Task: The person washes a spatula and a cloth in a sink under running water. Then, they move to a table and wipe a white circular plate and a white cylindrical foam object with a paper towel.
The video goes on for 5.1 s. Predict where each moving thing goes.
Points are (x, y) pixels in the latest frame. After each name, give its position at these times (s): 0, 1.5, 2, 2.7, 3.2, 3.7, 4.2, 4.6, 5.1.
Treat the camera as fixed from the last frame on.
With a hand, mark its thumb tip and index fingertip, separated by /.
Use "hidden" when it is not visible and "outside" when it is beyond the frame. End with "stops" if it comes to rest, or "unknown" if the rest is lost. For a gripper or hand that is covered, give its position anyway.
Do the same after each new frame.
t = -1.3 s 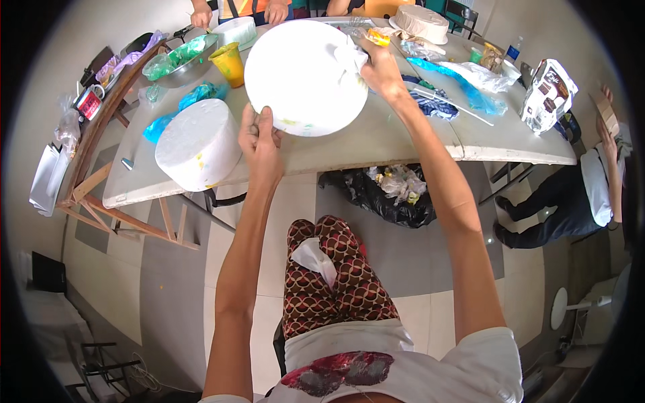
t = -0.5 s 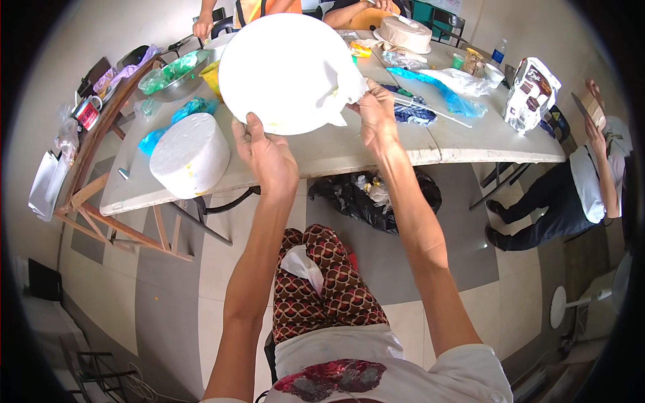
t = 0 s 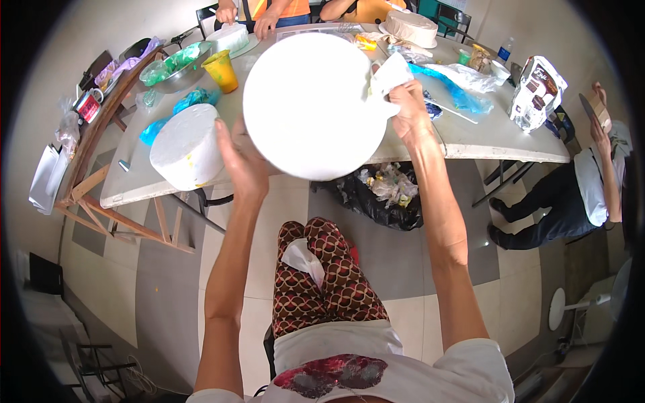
white round plate: (315, 106) (286, 92) (284, 92) (284, 93) (282, 91) (285, 88) (287, 94) (294, 98) (330, 121)
stained crumpled paper towel: (388, 86) (320, 87) (294, 113) (280, 50) (325, 87) (327, 120) (291, 47) (247, 95) (289, 92)
left hand: (214, 125)/(251, 106) (234, 109)/(259, 104) (228, 109)/(251, 103) (230, 109)/(259, 106) (225, 112)/(249, 103) (226, 108)/(250, 101) (233, 108)/(263, 106) (234, 108)/(255, 100) (263, 95)/(284, 99)
right hand: (382, 83)/(374, 76) (342, 95)/(333, 76) (298, 147)/(293, 117) (282, 72)/(283, 53) (324, 118)/(327, 93) (334, 147)/(330, 117) (297, 71)/(299, 49) (262, 104)/(264, 91) (374, 79)/(360, 101)

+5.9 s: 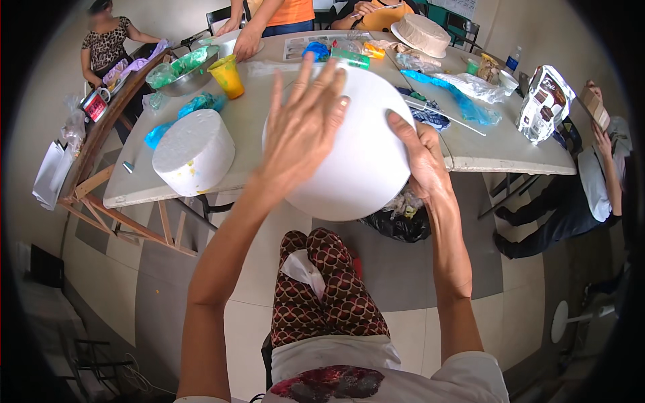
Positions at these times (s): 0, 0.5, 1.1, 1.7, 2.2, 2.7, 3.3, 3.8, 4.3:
white round plate: (340, 141) (369, 112) (328, 118) (342, 123) (391, 77) (480, 94) (467, 104) (416, 108) (403, 99)
stained crumpled paper towel: (304, 110) (309, 121) (378, 60) (321, 44) (312, 87) (342, 94) (376, 140) (292, 123) (287, 118)
left hand: (345, 106)/(345, 73) (320, 161)/(324, 127) (343, 91)/(373, 74) (342, 44)/(351, 36) (312, 78)/(315, 64) (329, 92)/(341, 88) (361, 138)/(372, 142) (278, 128)/(289, 122) (278, 123)/(287, 117)
right hand: (390, 116)/(374, 130) (427, 103)/(408, 108) (364, 121)/(368, 139) (381, 93)/(375, 109) (449, 75)/(436, 73) (526, 107)/(517, 100) (508, 110)/(495, 104) (464, 97)/(454, 97) (450, 87)/(439, 89)

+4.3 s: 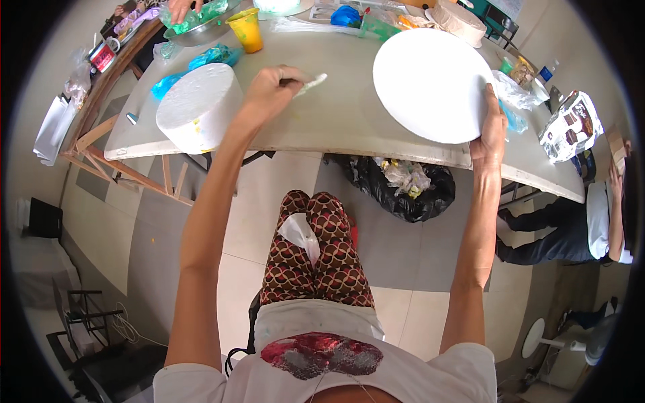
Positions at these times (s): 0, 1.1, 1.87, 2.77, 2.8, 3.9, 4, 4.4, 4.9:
white round plate: (435, 86) (397, 84) (328, 63) stops
white foam cylinder: (200, 108) (200, 108) (200, 108) (228, 83) (233, 82) (308, 126) (312, 124) (314, 123) (322, 111)
stained crumpled paper towel: (312, 83) hidden (135, 171) (153, 91) (156, 88) (211, 46) (219, 47) (240, 57) (233, 56)
left hand: (302, 87)/(312, 81) (304, 66)/(308, 60) (139, 183)/(138, 174) (154, 101)/(159, 87) (157, 99)/(162, 84) (177, 74)/(199, 53) (188, 72)/(213, 55) (230, 77)/(238, 53) (187, 8)/(187, 2)
right hand: (488, 88)/(475, 86) (453, 75)/(443, 72) (351, 52)/(358, 32) (241, 43)/(254, 45) (242, 41)/(260, 43) (302, 180)/(398, 71) (305, 172)/(398, 73) (308, 171)/(402, 99) (325, 166)/(430, 75)

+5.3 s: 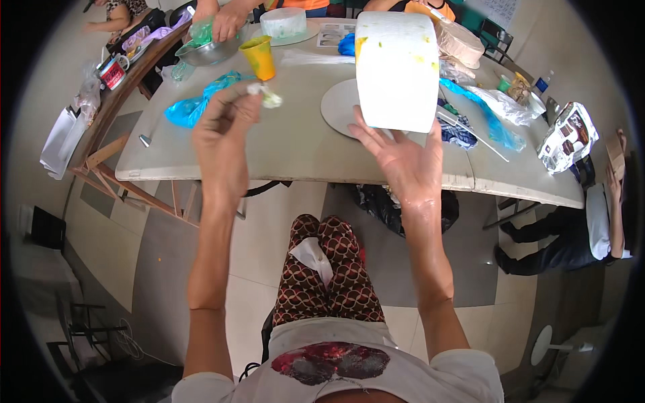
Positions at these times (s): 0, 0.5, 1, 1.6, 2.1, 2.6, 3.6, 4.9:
white foam cylinder: (397, 72) (379, 87) (368, 82) (527, 180) (493, 156) (344, 100) (336, 81) (294, 82)
stained crumpled paper towel: (266, 96) (327, 74) (338, 59) (398, 233) hidden hidden hidden hidden
clean white paper towel: (311, 258) (311, 258) (311, 258) (311, 258) (311, 258) (313, 259) (307, 250) (238, 100)
left hand: (256, 94)/(255, 87) (313, 77)/(308, 61) (327, 76)/(324, 62) (394, 232)/(395, 233) (355, 223)/(360, 216) (306, 250)/(304, 242) (299, 252)/(299, 243) (268, 122)/(229, 90)
right hand: (437, 109)/(389, 106) (419, 121)/(368, 116) (419, 116)/(379, 109) (537, 213)/(530, 193) (509, 187)/(504, 168) (405, 110)/(375, 100) (403, 101)/(365, 105) (352, 101)/(327, 101)

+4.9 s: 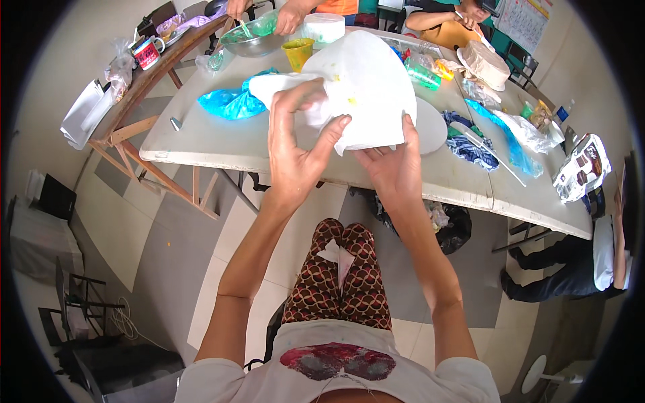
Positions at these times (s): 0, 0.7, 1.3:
white foam cylinder: (363, 91) (380, 80) (395, 87)
clean white paper towel: (297, 98) (320, 104) (270, 75)
left hand: (344, 121)/(315, 86) (326, 98)/(320, 85) (269, 74)/(270, 65)
right hand: (412, 116)/(384, 111) (390, 115)/(414, 106) (444, 117)/(417, 110)

